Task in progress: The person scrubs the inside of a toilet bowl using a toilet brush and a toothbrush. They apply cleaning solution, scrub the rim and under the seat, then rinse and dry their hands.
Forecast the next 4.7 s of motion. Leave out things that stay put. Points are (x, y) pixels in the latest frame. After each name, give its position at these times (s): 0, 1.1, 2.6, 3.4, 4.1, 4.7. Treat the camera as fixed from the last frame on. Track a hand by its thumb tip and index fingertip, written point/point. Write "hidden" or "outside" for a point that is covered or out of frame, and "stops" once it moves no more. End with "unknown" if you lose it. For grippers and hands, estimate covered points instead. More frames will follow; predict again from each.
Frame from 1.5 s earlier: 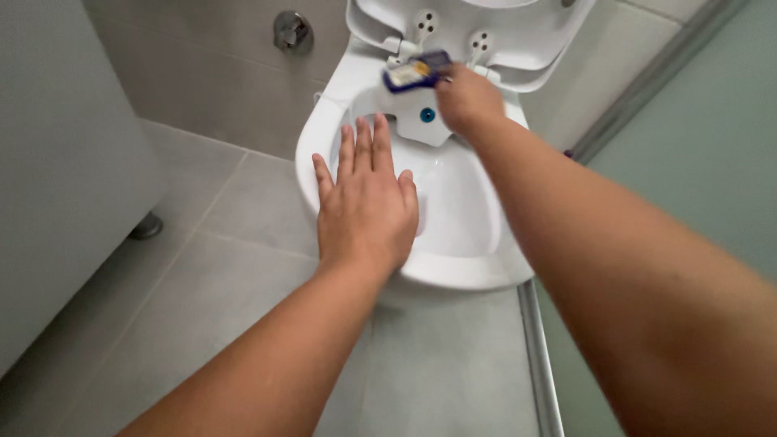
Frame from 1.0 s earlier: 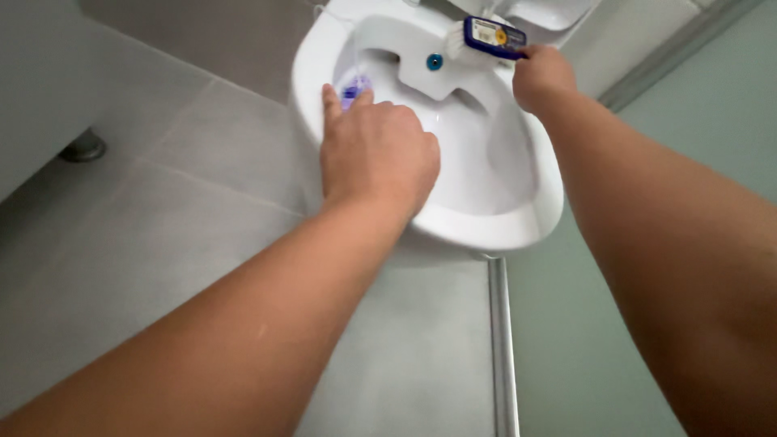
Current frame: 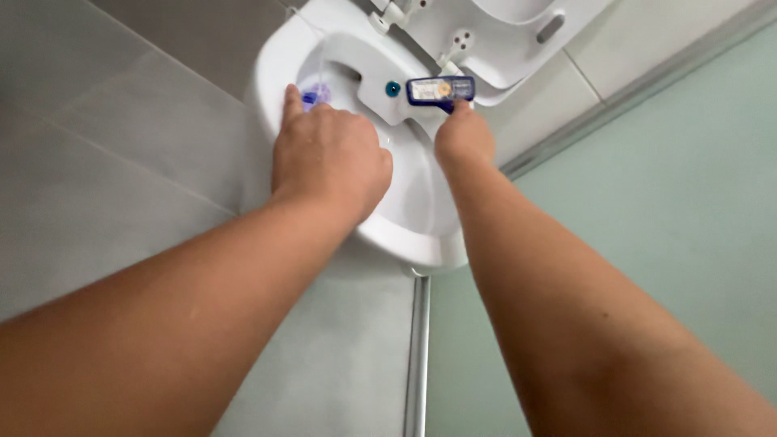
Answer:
blue scrub brush with white bristles: (443, 92) (477, 170) (500, 191) (501, 212) (481, 139) (439, 59)
left hand: (376, 150)/(350, 160) (389, 146)/(354, 144) (407, 170)/(360, 163) (474, 228)/(456, 165) (479, 193)/(449, 131) (481, 147)/(473, 87)
right hand: (459, 112)/(458, 107) (498, 202)/(494, 197) (495, 249)/(491, 258) (512, 262)/(496, 254) (485, 173)/(482, 174) (425, 85)/(426, 88)

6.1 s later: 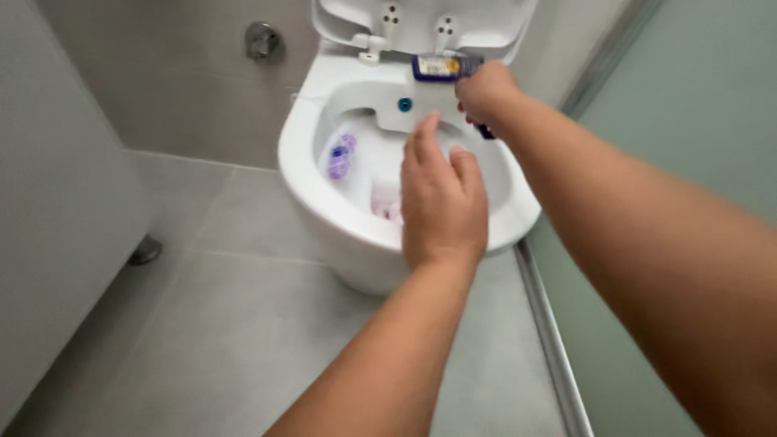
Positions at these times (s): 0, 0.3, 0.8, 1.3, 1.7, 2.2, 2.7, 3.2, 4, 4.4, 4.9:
blue scrub brush with white bristles: (450, 69) (418, 64) (363, 79) (358, 92) (450, 108) (412, 91) (412, 97) outside hidden hidden hidden
left hand: (458, 150)/(432, 115) (421, 151)/(400, 120) (347, 181)/(330, 118) (339, 184)/(306, 131) (338, 187)/(305, 135) (343, 175)/(306, 124) (348, 168)/(322, 112) (339, 49)/(353, 61) unknown
right hand: (460, 85)/(463, 100) (437, 82)/(439, 84) (379, 100)/(382, 115) (377, 110)/(381, 115) (471, 124)/(472, 128) (426, 107)/(430, 114) (436, 115)/(438, 117) (410, 47)/(406, 54) unknown

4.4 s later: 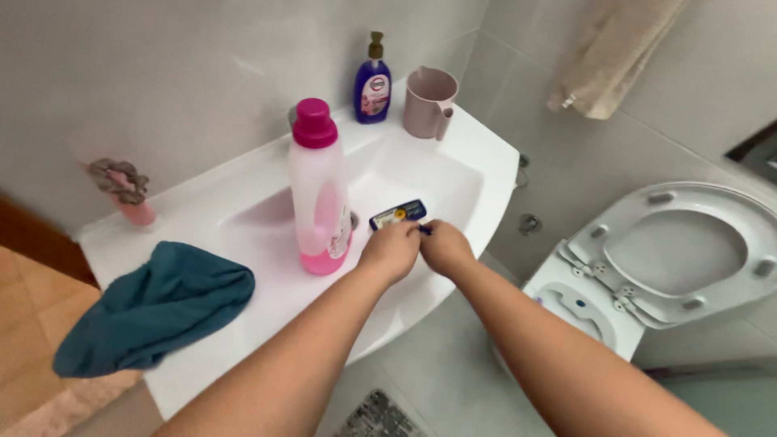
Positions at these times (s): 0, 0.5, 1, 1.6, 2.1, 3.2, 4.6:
blue scrub brush with white bristles: (402, 218) (384, 216) (366, 203) (358, 195) stops
left hand: (413, 227)/(416, 223) (418, 225)/(417, 232) (413, 208)/(395, 201) (346, 23)/(344, 24) outside unknown
right hand: (415, 235)/(421, 232) (419, 233)/(419, 225) (402, 221)/(397, 210) (359, 91)/(363, 100) outside unknown

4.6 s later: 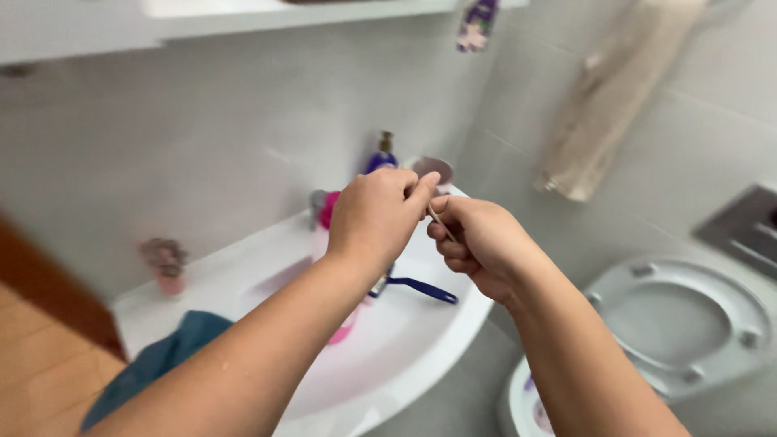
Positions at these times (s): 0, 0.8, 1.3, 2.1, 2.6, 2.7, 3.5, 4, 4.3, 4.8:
bamboo toothbrush: (439, 222) outside outside (572, 426) (559, 418) (558, 415) hidden hidden hidden (566, 394)
left hand: (434, 175)/(408, 214) (669, 393)/(675, 435) outside outside/(566, 433) outside/(551, 433) outside/(548, 434) (537, 434)/(542, 428) (538, 433)/(545, 430) stops
right hand: (443, 208)/(429, 216) outside outside outside (569, 434)/(570, 435) (566, 435)/outside (536, 402)/(538, 400) (533, 420)/(534, 419) (535, 414)/(537, 413) (546, 414)/(549, 414)

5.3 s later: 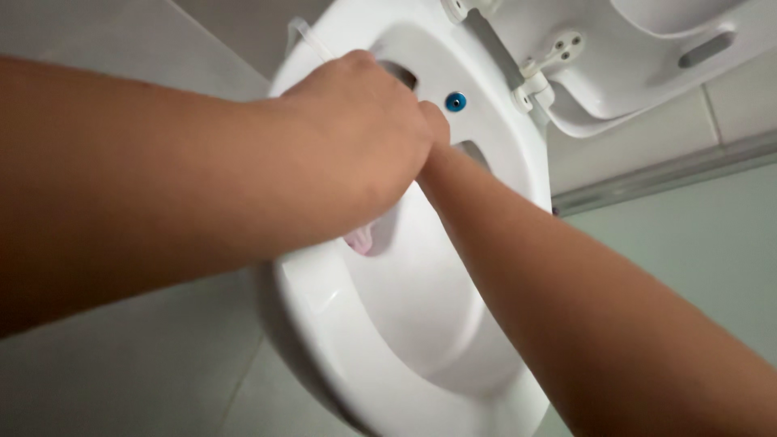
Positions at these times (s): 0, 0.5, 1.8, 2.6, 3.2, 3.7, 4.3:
left hand: (357, 160)/(369, 150) (364, 160)/(366, 146) (343, 144)/(349, 134) (342, 141)/(352, 124) (359, 157)/(365, 148) (362, 165)/(367, 161) (350, 159)/(360, 162)
right hand: (347, 148)/(361, 129) (335, 107)/(367, 81) (362, 87)/(377, 74) (341, 104)/(345, 102) (343, 121)/(338, 125) (364, 130)/(356, 135) (396, 121)/(385, 129)

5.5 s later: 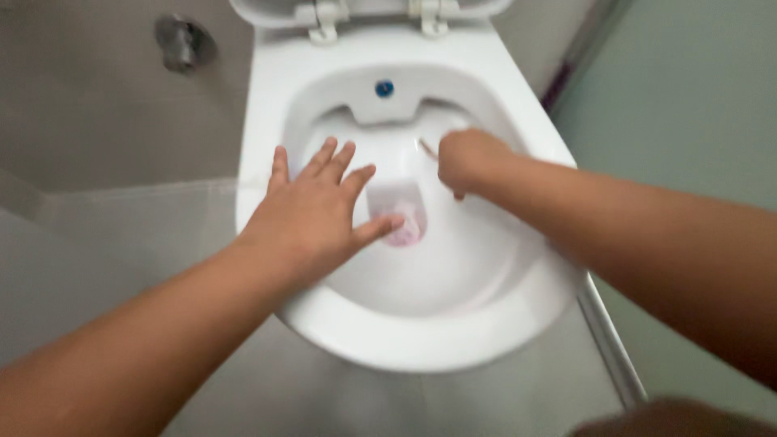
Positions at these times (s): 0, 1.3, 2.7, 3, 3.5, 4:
bamboo toothbrush: (433, 155) (415, 141) (433, 106) (428, 104) (420, 100) hidden
right hand: (459, 187)/(460, 179) (427, 154)/(415, 161) (417, 138)/(412, 141) (411, 137)/(407, 140) (423, 140)/(422, 139) (439, 123)/(441, 109)

